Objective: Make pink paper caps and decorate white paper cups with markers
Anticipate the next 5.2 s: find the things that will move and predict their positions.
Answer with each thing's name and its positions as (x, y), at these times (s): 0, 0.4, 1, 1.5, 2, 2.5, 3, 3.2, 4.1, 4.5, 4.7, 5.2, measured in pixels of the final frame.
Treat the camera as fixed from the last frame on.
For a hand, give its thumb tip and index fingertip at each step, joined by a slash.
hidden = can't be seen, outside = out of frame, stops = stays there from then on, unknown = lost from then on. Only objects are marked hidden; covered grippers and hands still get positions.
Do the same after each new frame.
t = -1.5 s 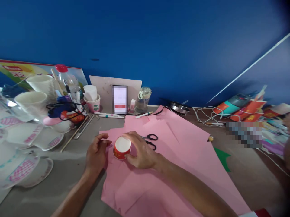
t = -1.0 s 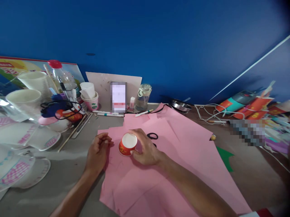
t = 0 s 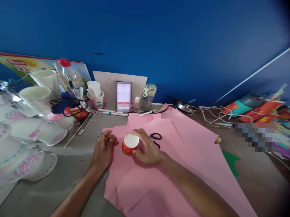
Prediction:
left hand: (113, 137)/(112, 132) (113, 137)/(111, 132) (104, 135)/(102, 131) (103, 134)/(101, 132) (103, 135)/(103, 133) (124, 151)/(128, 137) (127, 151)/(130, 142) (128, 150)/(130, 142) (128, 151)/(131, 143) (127, 150)/(132, 145) (127, 152)/(133, 145) (127, 153)/(133, 145)
right hand: (134, 151)/(131, 132) (134, 151)/(130, 132) (133, 152)/(130, 133) (133, 152)/(130, 133) (132, 152)/(129, 134) (131, 152)/(128, 134) (139, 146)/(139, 127) (145, 140)/(139, 135) (146, 136)/(140, 133) (143, 120)/(137, 119) (128, 114)/(126, 115) (122, 116)/(119, 114)

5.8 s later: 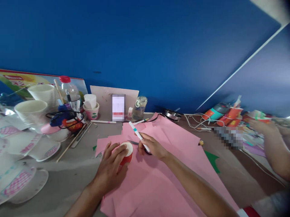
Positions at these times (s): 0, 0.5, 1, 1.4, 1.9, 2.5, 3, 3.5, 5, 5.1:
white marker with teal band: (140, 137) (143, 143) (143, 147) (144, 148) (145, 151) (150, 145) (150, 131) (151, 142) (147, 150) (147, 150)
white marker cap: (131, 125) (134, 131) (136, 136) (137, 138) (83, 144) stops
right hand: (140, 141)/(134, 139) (141, 141)/(141, 148) (142, 144)/(141, 145) (143, 144)/(143, 147) (141, 140)/(141, 146) (148, 140)/(146, 139) (147, 132)/(145, 126) (152, 138)/(144, 141) (144, 148)/(140, 149) (144, 148)/(140, 149)

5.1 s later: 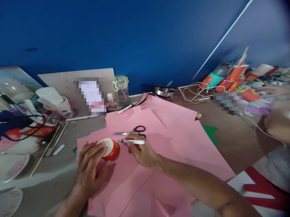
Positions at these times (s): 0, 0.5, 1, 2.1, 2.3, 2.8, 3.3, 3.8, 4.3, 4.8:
red paper cup: (111, 149) (111, 149) (110, 149) (107, 152) (106, 153) (101, 157) (99, 158) (100, 157) (102, 157) (106, 154)
white marker with teal band: (133, 142) (132, 142) (132, 146) (127, 176) (129, 173) (116, 186) (110, 189) (112, 189) (131, 179) (138, 128)
left hand: (108, 157)/(108, 148) (107, 157)/(108, 148) (107, 157)/(108, 148) (100, 168)/(108, 149) (91, 171)/(107, 150) (82, 174)/(106, 149) (80, 176)/(106, 151) (83, 176)/(106, 150) (84, 175)/(107, 150) (105, 170)/(109, 150)
right hand: (127, 141)/(125, 142) (126, 142)/(124, 144) (128, 146)/(125, 147) (123, 174)/(120, 178) (122, 174)/(117, 174) (110, 187)/(104, 186) (106, 183)/(104, 180) (107, 185)/(108, 182) (127, 177)/(122, 178) (133, 132)/(131, 128)

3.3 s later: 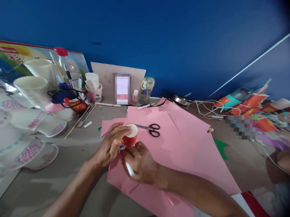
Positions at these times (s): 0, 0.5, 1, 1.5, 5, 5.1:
white marker with teal band: (128, 165) (129, 166) (148, 161) (162, 121) (114, 128) (114, 128)
left hand: (119, 142)/(133, 132) (120, 142)/(133, 132) (121, 143)/(133, 132) (131, 146)/(134, 133) unknown
right hand: (125, 159)/(123, 157) (126, 161)/(126, 159) (146, 159)/(141, 159) (158, 123)/(156, 120) (116, 130)/(113, 132) (116, 130)/(113, 132)

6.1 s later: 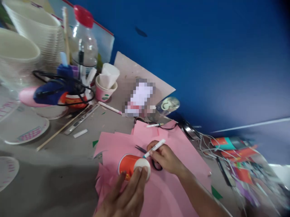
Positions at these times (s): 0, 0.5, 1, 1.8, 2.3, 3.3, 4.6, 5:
red paper cup: (133, 166) (150, 183) (157, 200) (138, 159) (107, 143) (98, 146) (55, 175) (55, 175)
white marker with teal band: (154, 148) (171, 162) (167, 166) (154, 136) outside (139, 124) (103, 122) (93, 123)
left hand: (139, 196)/(145, 183) (135, 189)/(145, 186) (120, 161)/(120, 146) (120, 156)/(110, 134) (101, 141)/(110, 138) (102, 151)/(89, 131) (117, 174)/(129, 166) (118, 173)/(130, 165)
right hand: (148, 150)/(148, 151) (157, 177)/(159, 150) (145, 205)/(153, 159) (131, 156)/(143, 125) outside/(193, 201) (132, 131)/(131, 118) (100, 127)/(95, 118) (87, 132)/(82, 120)

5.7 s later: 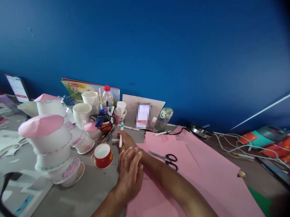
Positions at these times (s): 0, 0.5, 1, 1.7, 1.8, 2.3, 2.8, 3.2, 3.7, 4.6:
white marker with teal band: (121, 134) (143, 145) (158, 139) (154, 144) (153, 144) (150, 146) (150, 147) (150, 148) (151, 149) (128, 137)
white marker cap: (115, 140) (132, 149) (133, 150) (134, 154) (135, 154) (136, 156) (135, 159) (134, 158) (132, 157) (123, 129)
left hand: (137, 164)/(140, 152) (133, 150)/(132, 145) (135, 152)/(134, 150) (137, 155)/(136, 152) (137, 155)/(137, 153) (137, 157)/(138, 155) (135, 159)/(138, 157) (134, 159)/(137, 156) (134, 160)/(137, 157) (134, 156)/(138, 153)
right hand: (119, 142)/(115, 134) (134, 152)/(136, 142) (155, 139)/(147, 135) (151, 143)/(148, 148) (150, 144)/(147, 150) (147, 143)/(147, 153) (148, 144)/(144, 152) (147, 146)/(143, 152) (148, 149)/(142, 154) (134, 139)/(131, 133)

